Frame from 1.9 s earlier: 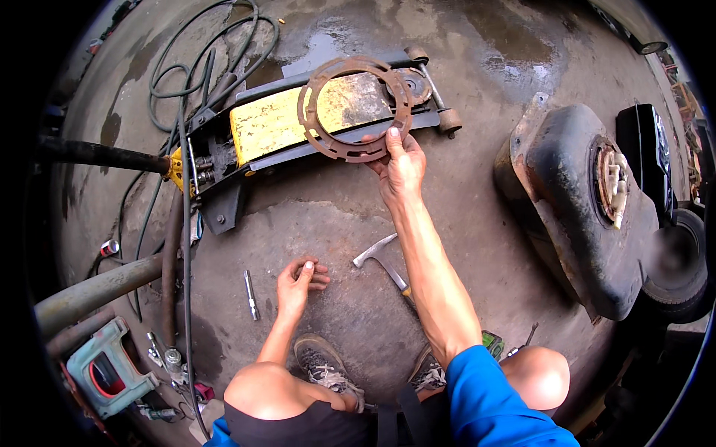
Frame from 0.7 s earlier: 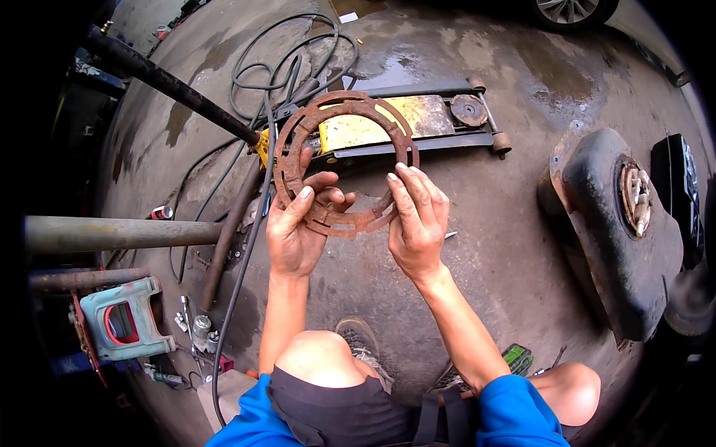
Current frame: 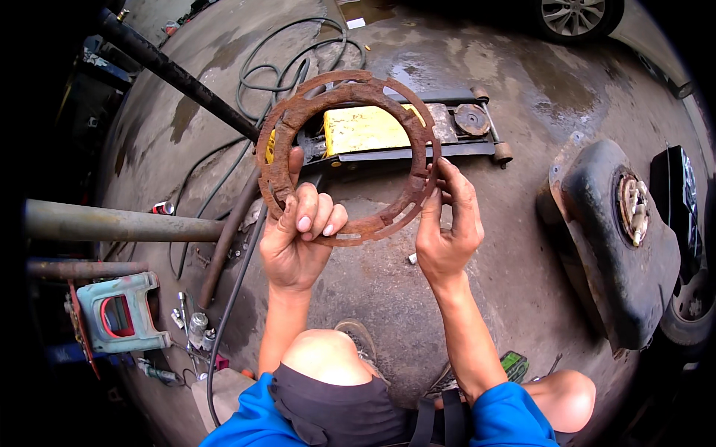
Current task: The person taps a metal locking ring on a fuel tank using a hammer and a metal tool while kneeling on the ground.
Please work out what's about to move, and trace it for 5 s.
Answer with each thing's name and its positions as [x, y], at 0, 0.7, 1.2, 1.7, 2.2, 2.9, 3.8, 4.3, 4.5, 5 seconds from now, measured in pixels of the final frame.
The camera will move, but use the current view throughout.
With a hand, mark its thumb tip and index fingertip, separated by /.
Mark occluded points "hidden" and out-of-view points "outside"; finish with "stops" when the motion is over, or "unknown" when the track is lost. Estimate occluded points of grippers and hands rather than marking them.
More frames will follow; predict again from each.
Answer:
rusty metal locking ring: [348, 158] [359, 226] [380, 264] [390, 266] [388, 266] [388, 268] [393, 264] [386, 254] [384, 262] [397, 257]
chisel-tipped hammer with dark handle: [414, 259] [445, 279] [482, 273] [451, 286] [452, 285] [451, 298] [437, 304] [438, 297] [448, 286] [452, 297]
left hand: [283, 200]/[298, 146] [331, 203]/[347, 204] [361, 236]/[372, 240] [376, 242]/[385, 245] [373, 241]/[381, 243] [366, 244]/[376, 247] [374, 243]/[385, 246] [364, 245]/[365, 248] [365, 268]/[351, 276] [378, 269]/[364, 264]
right hand: [433, 189]/[442, 163] [429, 281]/[444, 267] [462, 268]/[472, 258] [432, 280]/[437, 275] [433, 277]/[441, 279] [430, 296]/[437, 300] [421, 302]/[431, 303] [421, 292]/[432, 299] [435, 272]/[430, 279] [443, 300]/[446, 292]

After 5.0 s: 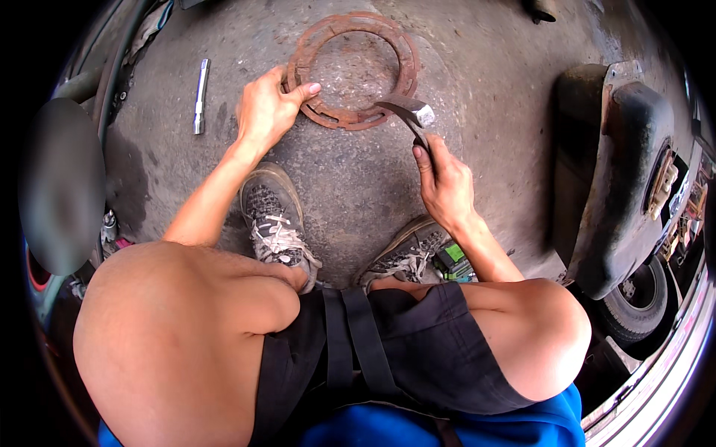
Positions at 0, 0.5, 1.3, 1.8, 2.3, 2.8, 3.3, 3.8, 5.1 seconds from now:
rusty metal locking ring: [352, 70] [355, 70] [352, 79] [356, 83] [356, 81] [358, 80] [354, 87] [355, 84] [364, 78]
chisel-tipped hammer with dark handle: [426, 148] [432, 158] [426, 161] [405, 156] [392, 149] [391, 150] [384, 145] [383, 145] [377, 121]
left hand: [317, 86]/[295, 77] [320, 90]/[297, 85] [319, 91]/[295, 85] [321, 90]/[296, 89] [323, 90]/[301, 87] [321, 94]/[289, 100] [306, 100]/[287, 104] [307, 99]/[290, 102] [323, 109]/[305, 118]
right hand: [416, 151]/[422, 140] [415, 153]/[423, 148] [410, 162]/[421, 163] [391, 158]/[405, 158] [382, 152]/[395, 151] [379, 152]/[393, 152] [373, 148]/[387, 147] [372, 145]/[387, 144] [362, 125]/[378, 128]

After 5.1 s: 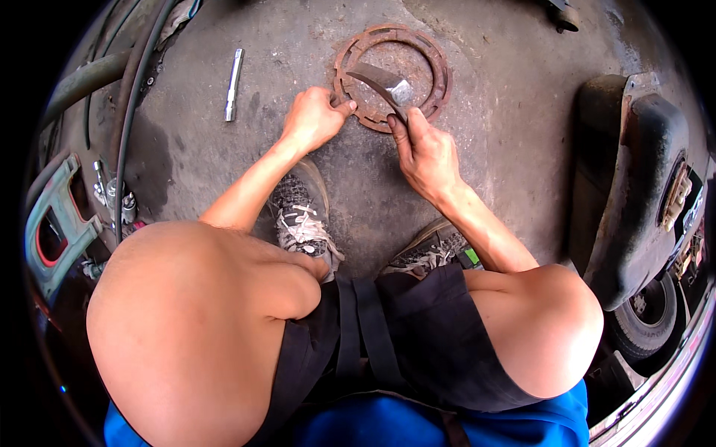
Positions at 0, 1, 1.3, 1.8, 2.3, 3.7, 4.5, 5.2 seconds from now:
rusty metal locking ring: [393, 78] [387, 76] [392, 72] [390, 77] [388, 76] [415, 99] [412, 98] [428, 98]
chisel-tipped hammer with dark handle: [405, 120] [403, 109] [403, 115] [406, 119] [411, 142] [426, 136] [424, 130] [459, 115]
left hand: [352, 106]/[333, 114] [356, 107]/[341, 123] [361, 106]/[348, 121] [359, 108]/[345, 125] [349, 69]/[327, 62] [369, 109]/[367, 63] [366, 110]/[363, 64] [394, 125]/[404, 90]
right hand: [391, 123]/[406, 126] [387, 113]/[403, 117] [388, 119]/[403, 122] [393, 118]/[408, 123] [399, 143]/[413, 148] [412, 138]/[424, 145] [411, 132]/[422, 137] [446, 105]/[453, 120]

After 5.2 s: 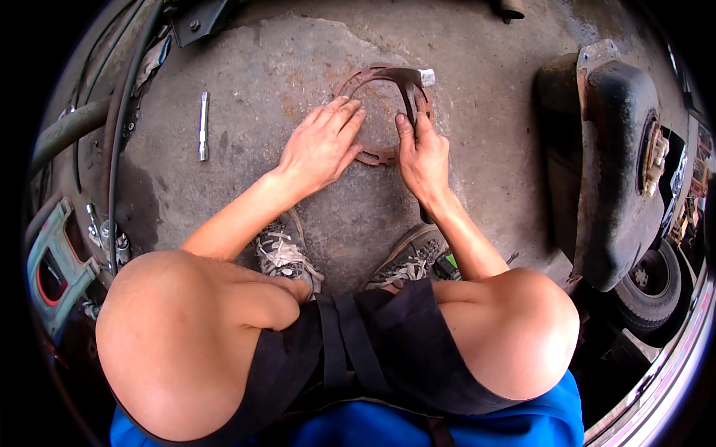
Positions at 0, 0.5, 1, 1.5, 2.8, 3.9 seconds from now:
rusty metal locking ring: [383, 114] [384, 113] [384, 113] [385, 112] [374, 89] [333, 107]
chisel-tipped hammer with dark handle: [414, 125] [407, 109] [405, 108] [407, 106] [463, 158] [449, 154]
left hand: [355, 145]/[359, 110] [361, 167]/[363, 115] unknown
right hand: [400, 118]/[410, 131] [398, 107]/[409, 117] [397, 106]/[409, 114] [395, 107]/[407, 115] [459, 142]/[455, 153] [442, 142]/[444, 152]

